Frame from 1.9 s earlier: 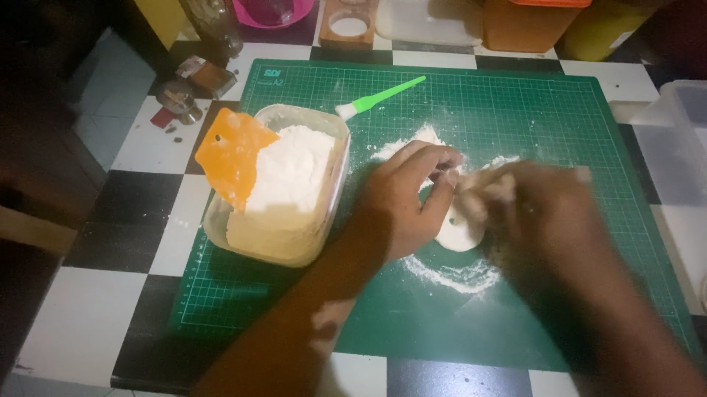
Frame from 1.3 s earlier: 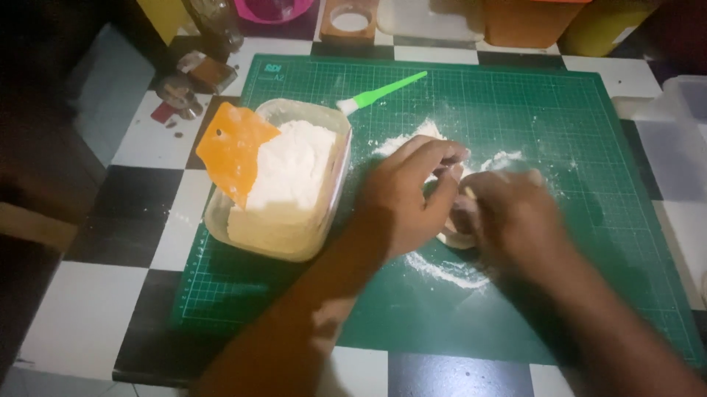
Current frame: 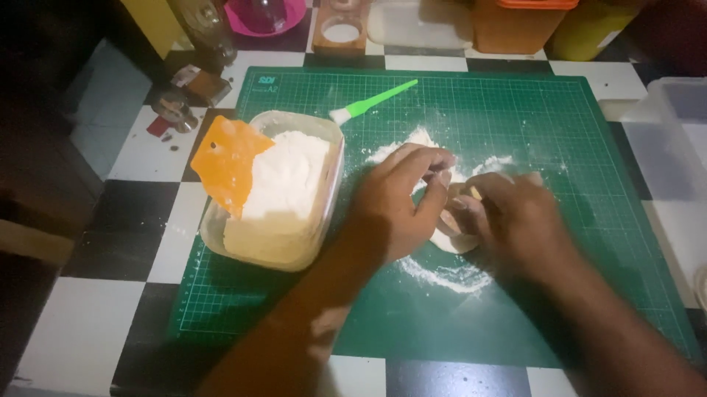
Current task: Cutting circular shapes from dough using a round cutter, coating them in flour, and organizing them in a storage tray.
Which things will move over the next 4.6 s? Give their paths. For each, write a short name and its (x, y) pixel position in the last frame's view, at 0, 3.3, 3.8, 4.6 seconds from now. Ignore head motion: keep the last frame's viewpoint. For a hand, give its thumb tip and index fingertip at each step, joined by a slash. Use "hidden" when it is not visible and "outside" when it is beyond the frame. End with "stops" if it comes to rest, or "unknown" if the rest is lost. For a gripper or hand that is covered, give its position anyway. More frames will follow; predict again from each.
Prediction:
round wooden dough press with handle: (464, 212) (504, 191) stops
dough disc with center hole: (451, 235) hidden (466, 187) (471, 201)
small round yellow plate: hidden outside (393, 37) (400, 168)
left hand: (443, 179)/(451, 163) outside (396, 13)/(362, 47) (390, 170)/(370, 161)

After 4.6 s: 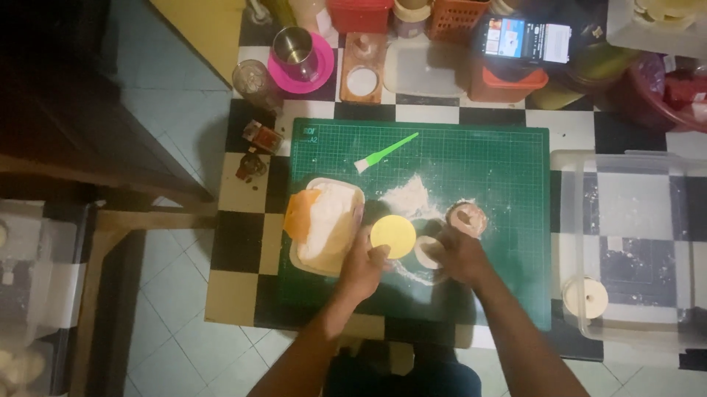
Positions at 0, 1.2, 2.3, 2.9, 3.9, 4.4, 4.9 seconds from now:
dough disc with center hole: (430, 251) (422, 257) (460, 256) (647, 282) (655, 303) (655, 303) hidden
small round yellow plate: (392, 236) (419, 259) (459, 258) (644, 282) (655, 306) (655, 306) hidden
left hand: (386, 243)/(377, 224) (412, 275)/(414, 241) (444, 247)/(447, 243) (589, 262)/(588, 256) (573, 281)/(563, 274) (588, 291)/(575, 281) (470, 295)/(462, 284)
right hand: (415, 250)/(424, 239) (425, 251)/(423, 234) (495, 246)/(485, 237) (675, 273)/(656, 264) (666, 277)/(644, 272) (659, 276)/(645, 273) (549, 242)/(537, 233)

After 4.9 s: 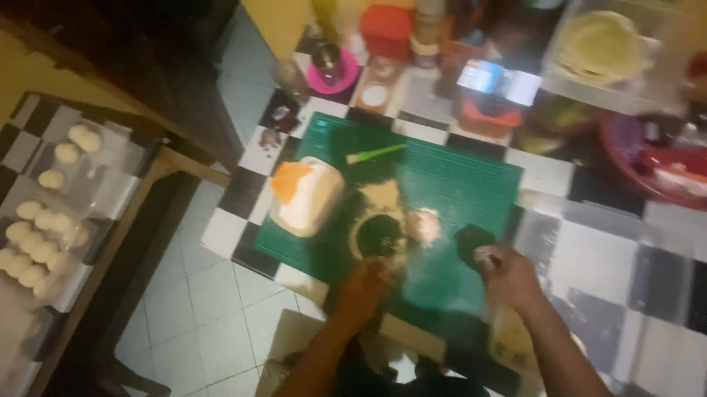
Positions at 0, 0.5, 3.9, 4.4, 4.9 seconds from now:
round piece of pale dough: hidden hidden (77, 144) (226, 144) (301, 206)
left hand: (381, 268)/(384, 263) (274, 184)/(271, 171) unknown
right hand: (484, 260)/(479, 252) (318, 206)/(337, 199) (72, 152)/(84, 140) (215, 152)/(233, 137) (290, 216)/(307, 199)

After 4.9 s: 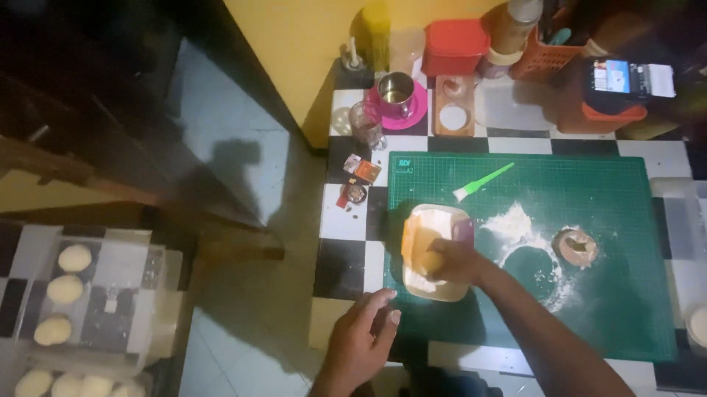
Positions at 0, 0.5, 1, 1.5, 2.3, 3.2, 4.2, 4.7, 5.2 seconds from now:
round wooden dough press with handle: (576, 247) (576, 247) (576, 247) (576, 247) (576, 247) (576, 247) (576, 247) (573, 256) (545, 281)
round piece of pale dough: (431, 261) (427, 252) (436, 252) (429, 250) (449, 251) (554, 276) (557, 312) stops
left hand: (396, 314)/(393, 293) (410, 316)/(404, 296) (396, 296)/(394, 278) (393, 288)/(392, 271) (410, 289)/(412, 273) (538, 260)/(534, 254) (543, 275)/(543, 272) (537, 269)/(549, 251) (537, 268)/(549, 254)
right hand: (427, 277)/(428, 250) (434, 251)/(428, 244) (432, 272)/(436, 246) (436, 259)/(440, 247) (442, 268)/(443, 238) (539, 287)/(535, 256) (558, 270)/(549, 261) (576, 260)/(574, 255) (543, 283)/(538, 284)

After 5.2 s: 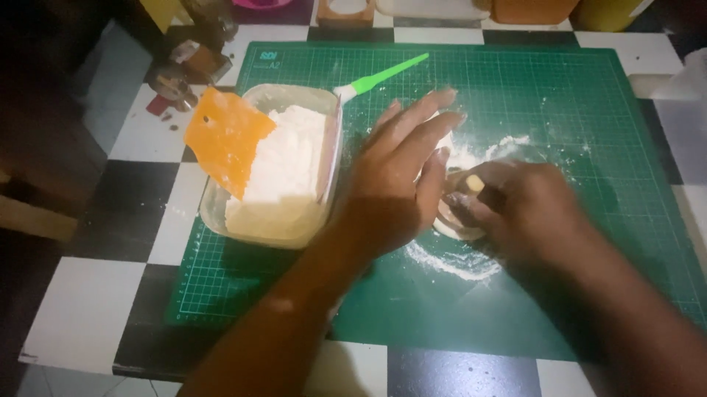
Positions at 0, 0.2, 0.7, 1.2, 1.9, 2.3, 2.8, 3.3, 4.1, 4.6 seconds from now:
round wooden dough press with handle: (465, 202) (467, 197) (464, 202) (460, 202) (466, 204) (463, 207) (474, 197) (468, 192) (464, 218) (486, 201)
right hand: (460, 202)/(452, 208) (461, 199)/(449, 198) (465, 196)/(458, 200) (454, 207)/(452, 212) (467, 210)/(461, 195) (466, 213)/(459, 196) (478, 206)/(471, 192) (461, 185)/(455, 195) (467, 211)/(473, 214) (488, 198)/(484, 192)

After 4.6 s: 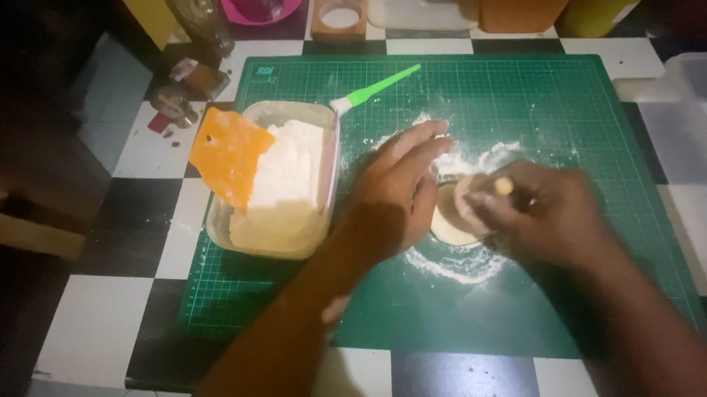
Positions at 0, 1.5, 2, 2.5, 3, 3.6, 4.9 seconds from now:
round wooden dough press with handle: (481, 205) (534, 161) stops
right hand: (482, 201)/(478, 196) (479, 232)/(464, 203) (464, 243)/(459, 224) (466, 246)/(463, 231) (477, 227)/(463, 207) (467, 228)/(467, 238) (465, 231)/(468, 243)

